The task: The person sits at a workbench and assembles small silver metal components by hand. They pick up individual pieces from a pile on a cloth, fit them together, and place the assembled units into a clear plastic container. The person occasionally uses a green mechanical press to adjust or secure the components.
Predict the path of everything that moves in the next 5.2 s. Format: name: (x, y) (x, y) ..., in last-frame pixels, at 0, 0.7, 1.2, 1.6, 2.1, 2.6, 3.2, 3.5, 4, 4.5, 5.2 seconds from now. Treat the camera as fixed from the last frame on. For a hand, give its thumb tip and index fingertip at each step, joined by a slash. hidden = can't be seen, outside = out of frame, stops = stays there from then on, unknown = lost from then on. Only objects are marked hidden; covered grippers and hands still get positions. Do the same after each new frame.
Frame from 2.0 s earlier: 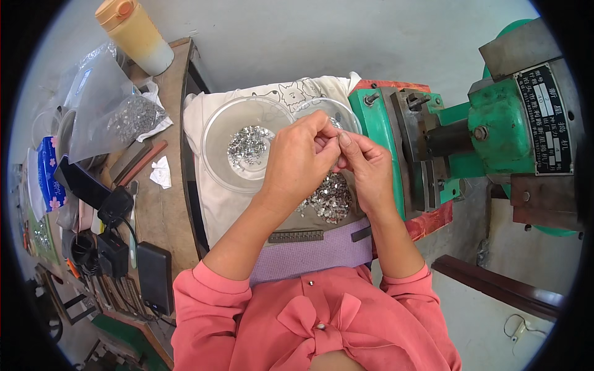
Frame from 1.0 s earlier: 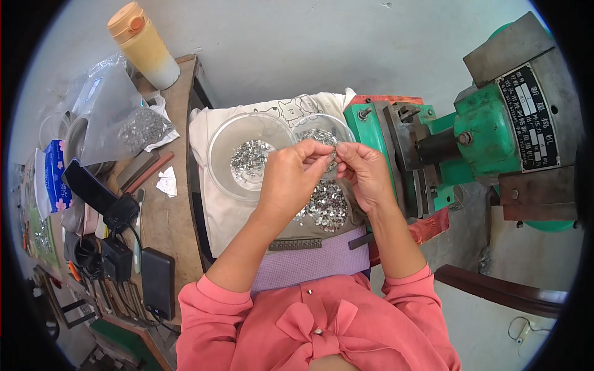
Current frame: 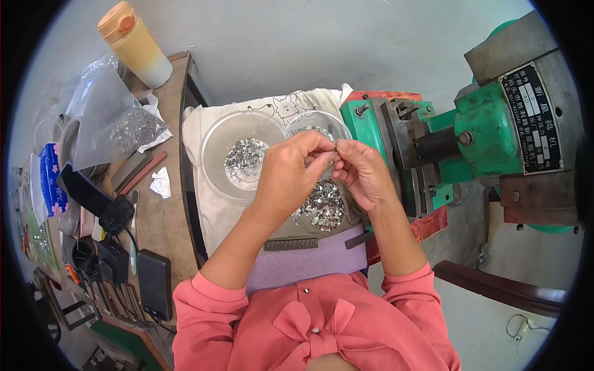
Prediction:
perforated metal jig strip: (291, 244) (291, 244) (283, 245) (273, 247) (275, 246) (271, 247) stops
small silver metal component: (335, 148) (327, 196) hidden hidden hidden hidden hidden hidden hidden hidden hidden
left hand: (328, 156)/(328, 146) (291, 211)/(288, 205) (280, 254)/(276, 240) (268, 257)/(261, 244) (274, 257)/(268, 245) (275, 257)/(268, 248) unknown
right hand: (341, 142)/(331, 146) (325, 189)/(322, 190) (289, 232)/(290, 228) (288, 237)/(289, 233) (280, 240)/(282, 234) (274, 245)/(277, 239) (279, 247)/(280, 239) stops

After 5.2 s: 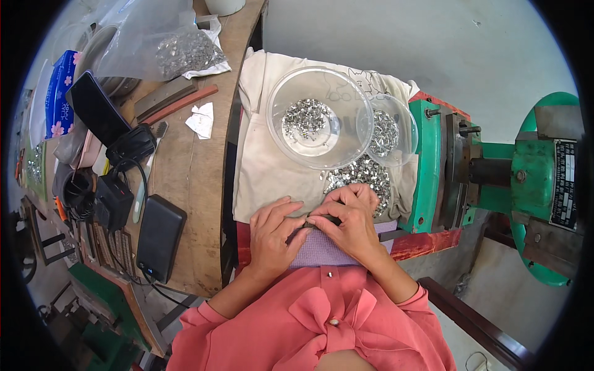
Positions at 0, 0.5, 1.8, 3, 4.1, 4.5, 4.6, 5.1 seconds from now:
right hand: (312, 222)/(316, 214) (322, 224)/(325, 217) (331, 227)/(335, 220) (311, 222)/(314, 214) (337, 227)/(340, 223) stops

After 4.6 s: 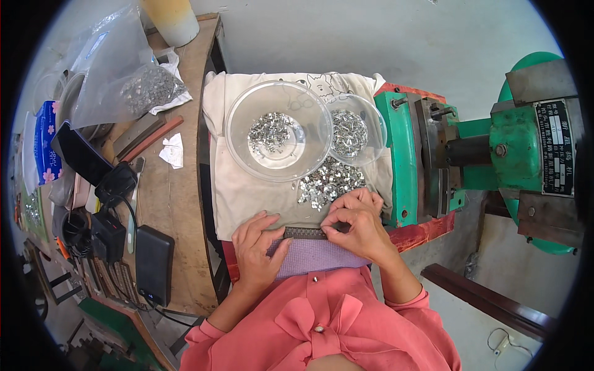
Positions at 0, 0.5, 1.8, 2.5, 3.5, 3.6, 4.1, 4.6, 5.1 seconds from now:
right hand: (327, 232)/(327, 227) (323, 231)/(325, 225) (310, 220)/(312, 215) (357, 205)/(359, 201) (324, 234)/(327, 228) (323, 233)/(326, 228) (328, 232)/(330, 227) (353, 145)/(354, 137) (345, 134)/(349, 133)

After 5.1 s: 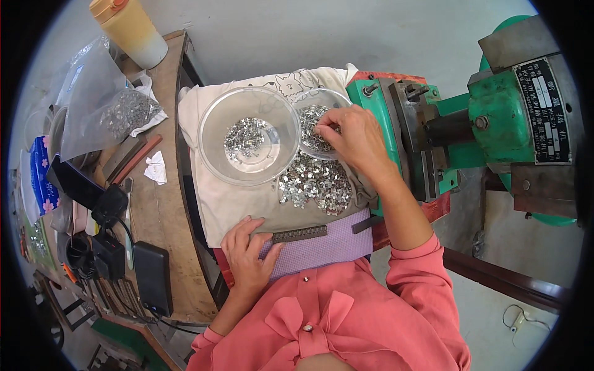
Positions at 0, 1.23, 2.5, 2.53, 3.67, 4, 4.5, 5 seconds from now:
perforated metal jig strip: (293, 236) (289, 234) (290, 234) (291, 233) (297, 210) (295, 219) (293, 233) (291, 233)
small silver metal pin: (315, 130) (316, 223) hidden hidden hidden hidden hidden hidden
left hand: (280, 247)/(268, 238) (274, 247)/(262, 238) (275, 247)/(263, 238) (275, 246)/(264, 238) (294, 219)/(279, 213) (284, 233)/(273, 225) (276, 246)/(265, 237) (276, 246)/(264, 238)
right hand: (321, 129)/(325, 128) (320, 223)/(322, 220) (328, 214)/(326, 207) (328, 213)/(326, 207) (312, 195)/(315, 187) (341, 196)/(341, 198) (332, 225)/(331, 220) (324, 222)/(324, 217)

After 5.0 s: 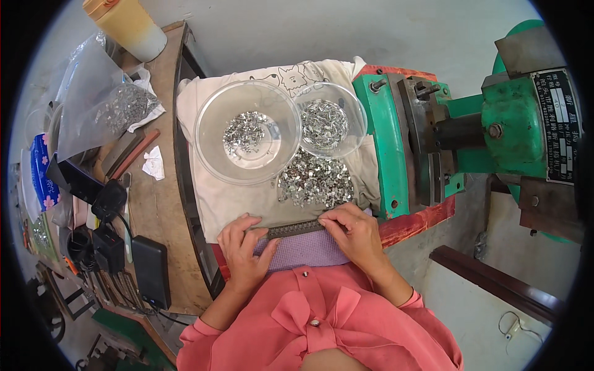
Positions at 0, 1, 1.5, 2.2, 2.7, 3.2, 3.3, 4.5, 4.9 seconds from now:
perforated metal jig strip: (291, 230) (299, 229) (297, 232) (300, 230) (300, 230) (300, 230) (300, 229) (298, 232) (301, 241)
flat dark metal bar: hidden (364, 238) (332, 220) (332, 205) (329, 203) (327, 203) (328, 203) (306, 228) (304, 237)
left hand: (274, 243)/(262, 235) (279, 244)/(267, 235) (280, 245)/(273, 234) (279, 243)/(274, 235) (279, 242)/(274, 234) (280, 242)/(274, 234) (280, 242)/(274, 234) (277, 239)/(270, 237) (277, 251)/(275, 239)
right hand: (324, 221)/(324, 216) (369, 246)/(374, 231) (344, 229)/(348, 213) (346, 216)/(350, 202) (347, 221)/(349, 210) (344, 219)/(346, 206) (343, 216)/(345, 202) (327, 233)/(328, 215) (324, 241)/(326, 227)

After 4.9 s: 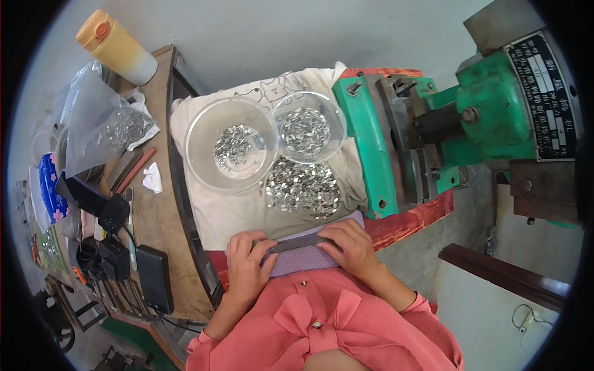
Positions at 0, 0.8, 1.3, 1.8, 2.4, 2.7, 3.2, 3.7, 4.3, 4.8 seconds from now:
perforated metal jig strip: (295, 246) hidden hidden (409, 159) (413, 169) (415, 169) (411, 176) (404, 174) (408, 146) (404, 148)
flat dark metal bar: (298, 242) (432, 212) (435, 213) (415, 160) (417, 170) (417, 170) (413, 175) (407, 173) (412, 147) (407, 147)
left hand: (273, 257)/(270, 244) (426, 194)/(427, 187) (422, 208)/(424, 197) (401, 201)/(420, 179) (396, 202)/(417, 183) (396, 201)/(416, 183) (400, 209)/(400, 148) (401, 204)/(399, 147) (403, 170)/(397, 116) (403, 169)/(395, 115)
right hand: (318, 245)/(318, 230) (427, 219)/(435, 216) (431, 208)/(435, 202) (432, 175)/(432, 166) (429, 165)/(422, 163) (428, 166)/(421, 162) (520, 214)/(531, 215) (568, 213)/(565, 206) unknown

